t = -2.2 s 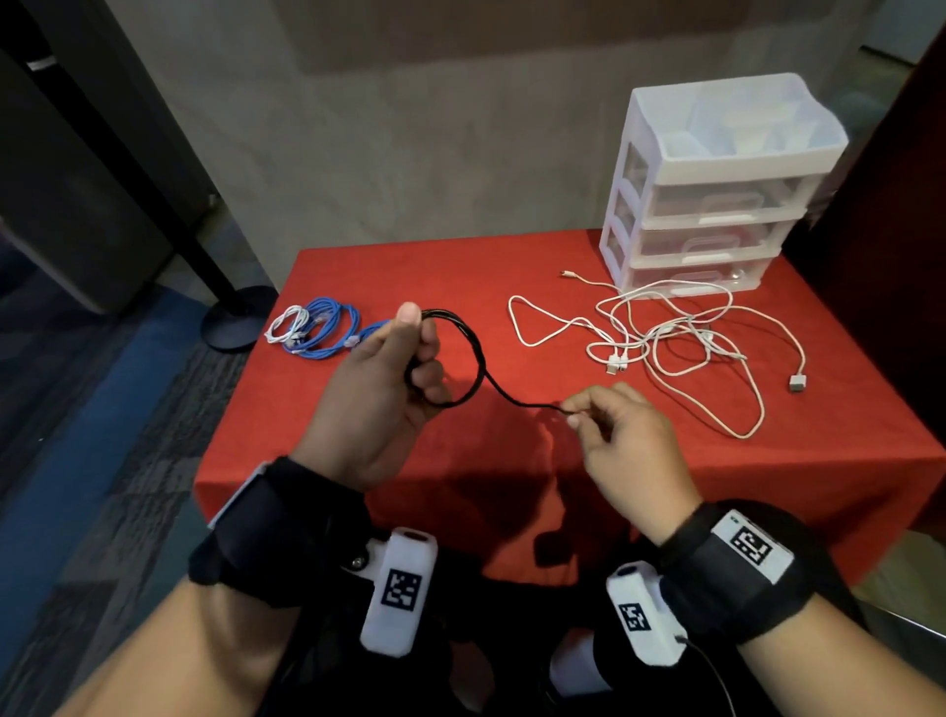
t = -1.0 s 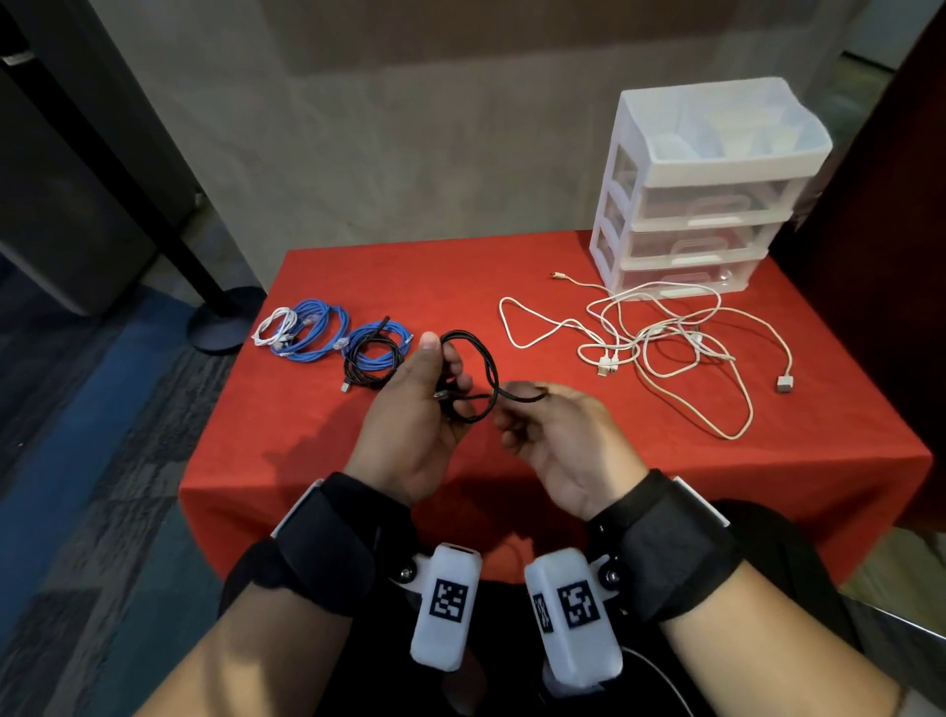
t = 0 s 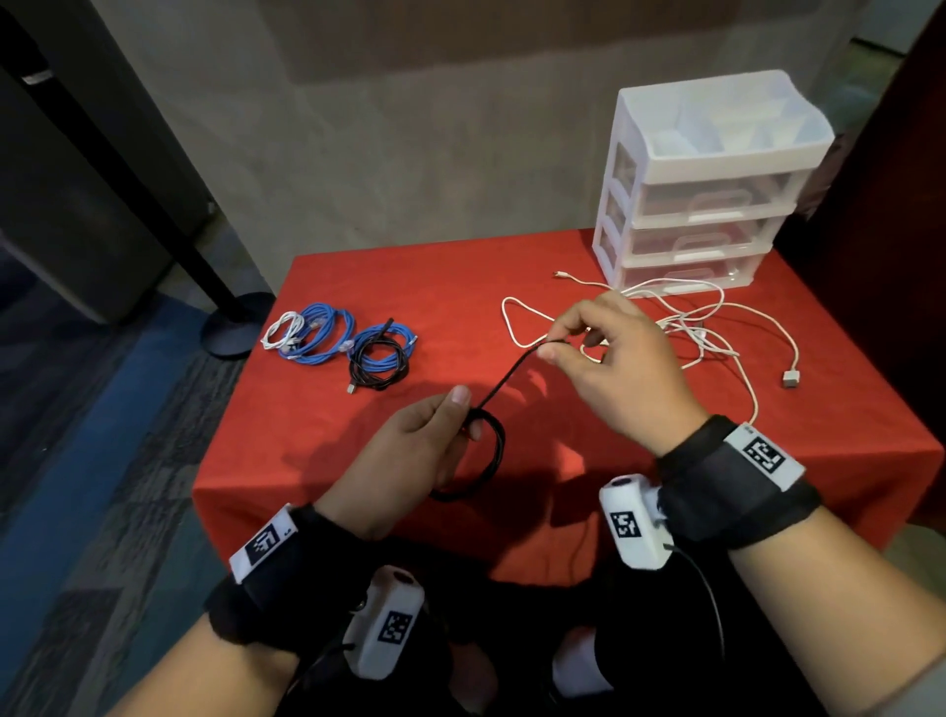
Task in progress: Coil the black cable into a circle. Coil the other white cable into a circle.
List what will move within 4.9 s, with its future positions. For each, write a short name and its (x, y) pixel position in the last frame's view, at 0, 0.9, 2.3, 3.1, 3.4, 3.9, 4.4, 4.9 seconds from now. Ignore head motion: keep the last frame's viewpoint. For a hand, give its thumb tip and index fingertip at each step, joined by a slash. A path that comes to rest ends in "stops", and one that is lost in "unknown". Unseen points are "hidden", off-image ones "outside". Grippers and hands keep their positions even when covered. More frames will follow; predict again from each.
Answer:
black cable: (476, 444) (485, 435) (469, 421) (467, 408) (466, 419) (416, 410) (312, 370) (321, 372)
cream-white cable: (709, 340) (709, 340) (709, 340) (709, 340) (709, 340) (709, 340) (709, 340) (689, 342)
left hand: (461, 384)/(477, 434) (474, 389)/(461, 428) (454, 377)/(462, 412) (454, 359)/(457, 392) (456, 394)/(457, 418) (397, 390)/(405, 401) (296, 347)/(290, 367) (444, 352)/(452, 358)
right hand: (544, 349)/(559, 346) (487, 436)/(479, 436) (487, 427)/(484, 408) (494, 442)/(477, 421) (506, 434)/(490, 427) (487, 420)/(473, 404) (580, 389)/(579, 397) (634, 409)/(621, 403)

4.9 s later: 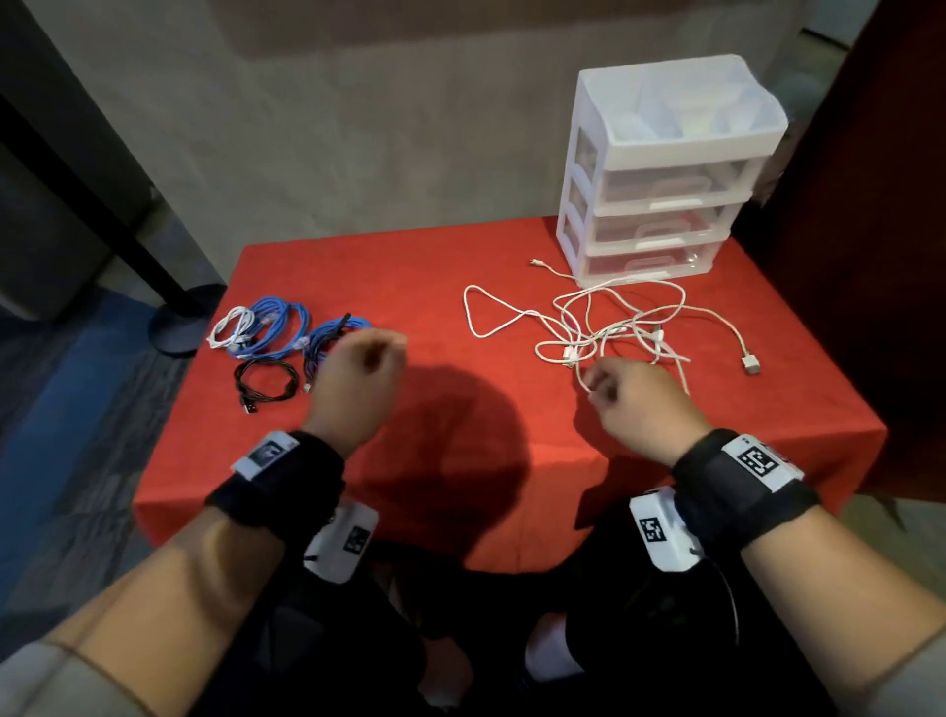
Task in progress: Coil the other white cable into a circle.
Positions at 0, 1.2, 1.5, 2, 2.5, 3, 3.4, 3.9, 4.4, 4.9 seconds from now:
cream-white cable: (650, 333) (574, 248) (535, 299) (507, 351) (526, 369) (524, 365) (523, 367) (516, 377) (506, 380) (463, 347)
left hand: (403, 348)/(411, 354) (387, 288)/(399, 310) (381, 293)/(403, 307) (487, 353)/(502, 382) (484, 351)/(517, 370) (487, 368)/(519, 354) (494, 356)/(498, 355) (466, 359)/(486, 359) (476, 342)/(469, 377) (384, 293)/(392, 318)
right hand: (598, 400)/(586, 394) (710, 261)/(700, 266) (610, 331)/(604, 337) (539, 315)/(529, 329) (506, 333)/(514, 347) (505, 310)/(513, 323) (499, 303)/(513, 323) (498, 324)/(497, 335) (531, 293)/(525, 308) (531, 351)/(522, 371)

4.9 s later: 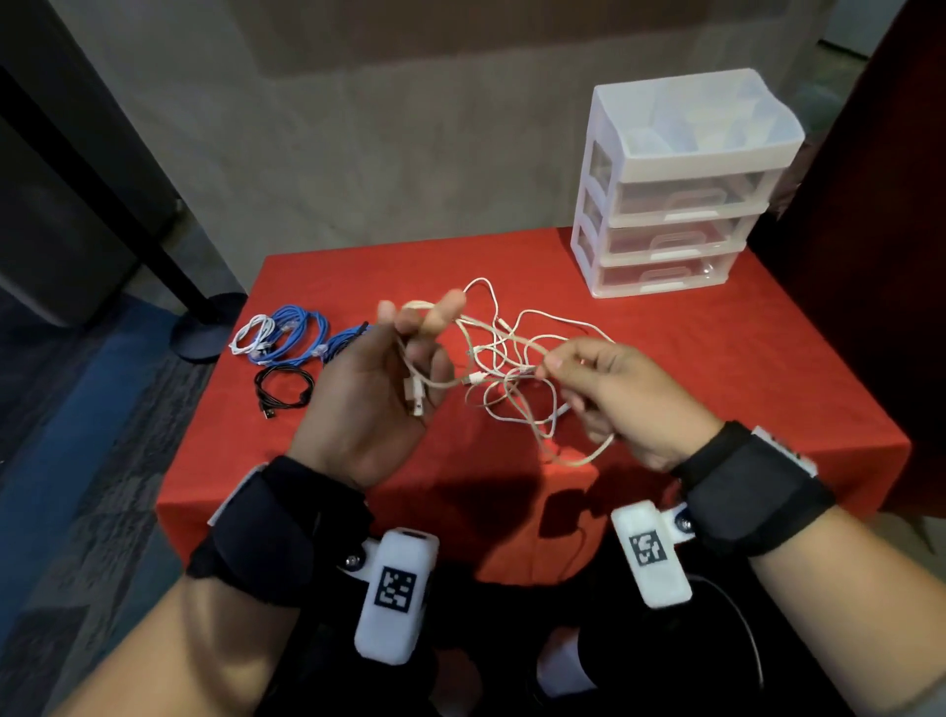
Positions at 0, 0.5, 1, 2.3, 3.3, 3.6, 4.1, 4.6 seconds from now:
cream-white cable: (480, 355) (508, 401) (498, 399) (455, 398) (429, 357) (399, 344) (421, 357) (395, 355)
left hand: (404, 302)/(412, 326) (483, 356)/(488, 389) (474, 355)/(488, 378) (422, 357)/(421, 388) (384, 307)/(399, 326) (365, 298)/(401, 305) (391, 320)/(426, 342) (363, 306)/(391, 314)
right hand: (546, 360)/(538, 380) (498, 415)/(504, 419) (507, 352)/(497, 372) (486, 400)/(504, 412) (487, 381)/(472, 396) (434, 495)/(430, 501) (474, 420)/(483, 361) (457, 441)/(443, 446)

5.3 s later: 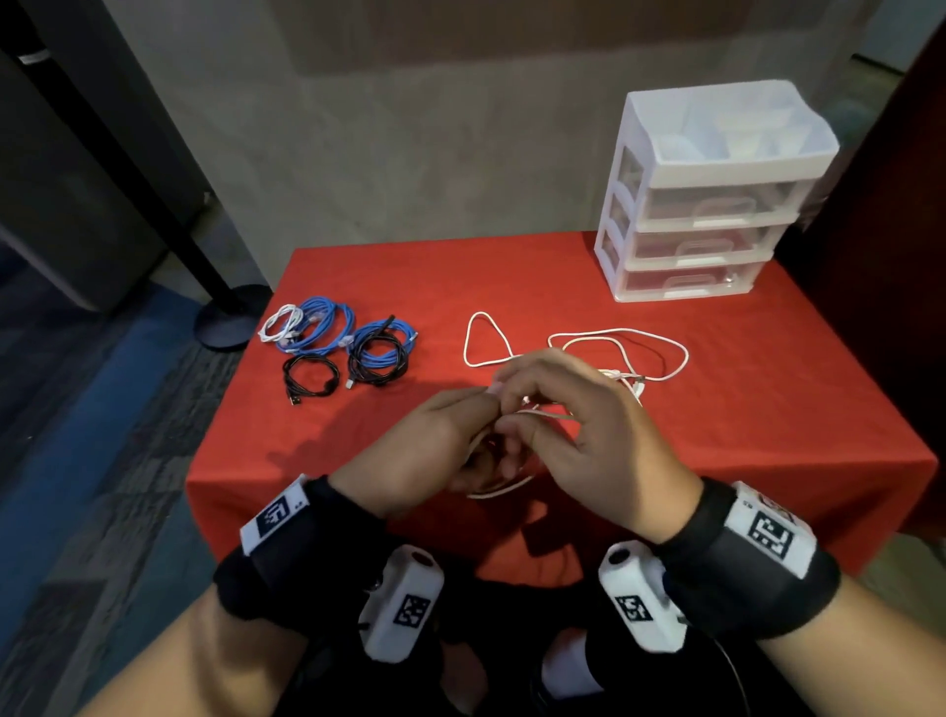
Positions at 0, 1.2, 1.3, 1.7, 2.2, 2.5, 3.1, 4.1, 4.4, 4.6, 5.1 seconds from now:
cream-white cable: (503, 451) (508, 426) (505, 426) (506, 416) (498, 428) (507, 415) (506, 392) (497, 400) (489, 404) (482, 401) (485, 392)
left hand: (503, 392)/(511, 447) (493, 401)/(502, 413) (494, 396)/(498, 422) (486, 379)/(499, 402) (486, 384)/(486, 413) (491, 372)/(499, 389) (488, 352)/(498, 373) (487, 366)/(492, 374) (476, 372)/(481, 379) (466, 368)/(474, 376) (461, 359)/(472, 372)
right hand: (506, 415)/(511, 415) (523, 409)/(522, 323) (523, 410)/(505, 359) (502, 432)/(493, 423) (528, 385)/(523, 370) (533, 369)/(523, 369) (518, 388)/(511, 379) (513, 392)/(512, 388) (505, 403)/(511, 401) (503, 396)/(502, 390) (509, 387)/(498, 377)

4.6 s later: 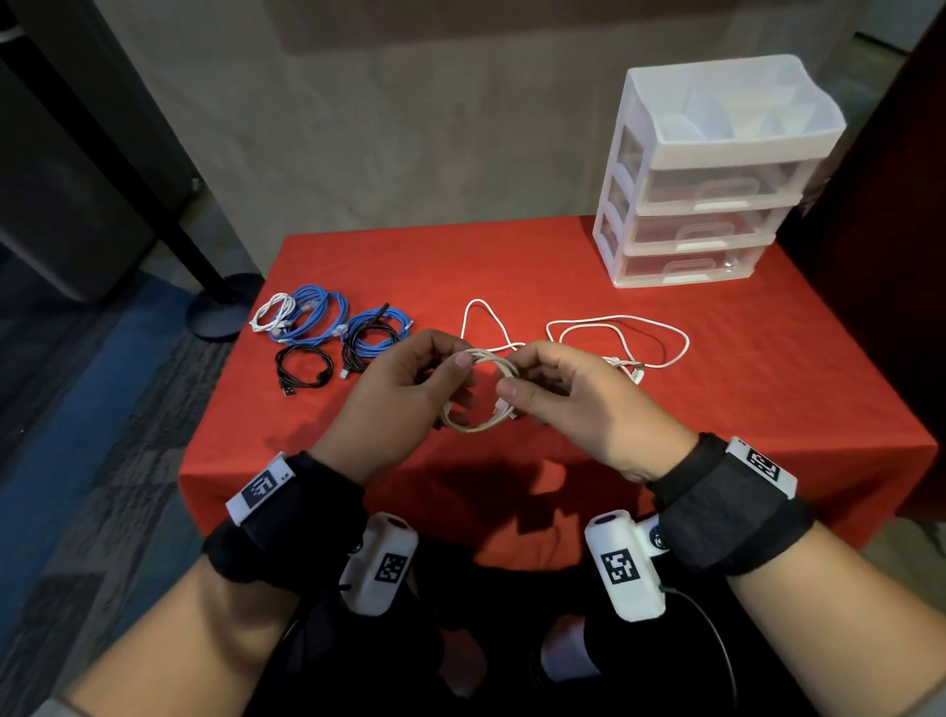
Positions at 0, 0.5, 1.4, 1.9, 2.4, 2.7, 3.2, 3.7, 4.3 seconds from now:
cream-white cable: (479, 390) (482, 381) (488, 377) (487, 390) (479, 388) (490, 389) (479, 383) (418, 382) (286, 395)
white USB cable: (488, 328) (488, 328) (488, 328) (488, 328) (488, 328) (488, 328) (488, 328) (488, 328) (484, 354)
left hand: (463, 357)/(471, 365) (457, 348)/(468, 361) (463, 361)/(472, 347) (473, 353)/(480, 336) (464, 327)/(458, 350) (472, 335)/(484, 369) (456, 353)/(471, 358) (401, 357)/(408, 358) (275, 374)/(267, 385)
right hand: (500, 386)/(500, 379) (506, 376)/(495, 366) (516, 364)/(509, 362) (517, 391)/(520, 423) (508, 397)/(489, 391) (519, 385)/(495, 383) (518, 372)/(488, 371) (481, 405)/(477, 366) (528, 388)/(522, 387)

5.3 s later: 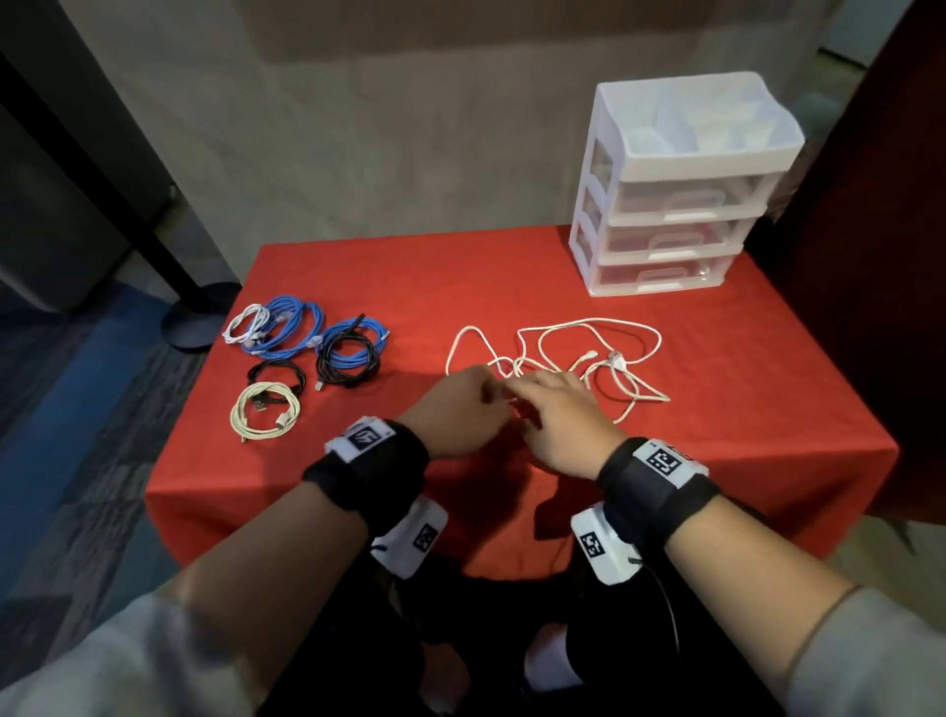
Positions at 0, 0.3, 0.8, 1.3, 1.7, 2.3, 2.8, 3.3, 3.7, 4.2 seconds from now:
white USB cable: (495, 358) (486, 359) (492, 345) (432, 360) (465, 392) (462, 392) (461, 389) (467, 407) (473, 397) (464, 398)
white USB cable: (603, 362) (615, 327) (547, 325) (588, 374) stops
left hand: (499, 404)/(494, 411) (411, 335)/(415, 363) (454, 381)/(465, 409) (406, 290)/(422, 311) (458, 332)/(473, 366) (454, 356)/(477, 362) (431, 336)/(447, 345) (468, 366)/(487, 375) (464, 365)/(473, 375) (455, 392)/(453, 370)
right hand: (522, 426)/(497, 390) (536, 368)/(542, 370) (541, 290)/(536, 303) (463, 397)/(448, 399) (470, 366)/(477, 350) (482, 358)/(474, 352) (490, 349)/(488, 352) (480, 353)/(487, 358) (482, 357)/(491, 357) (480, 358)/(477, 357)

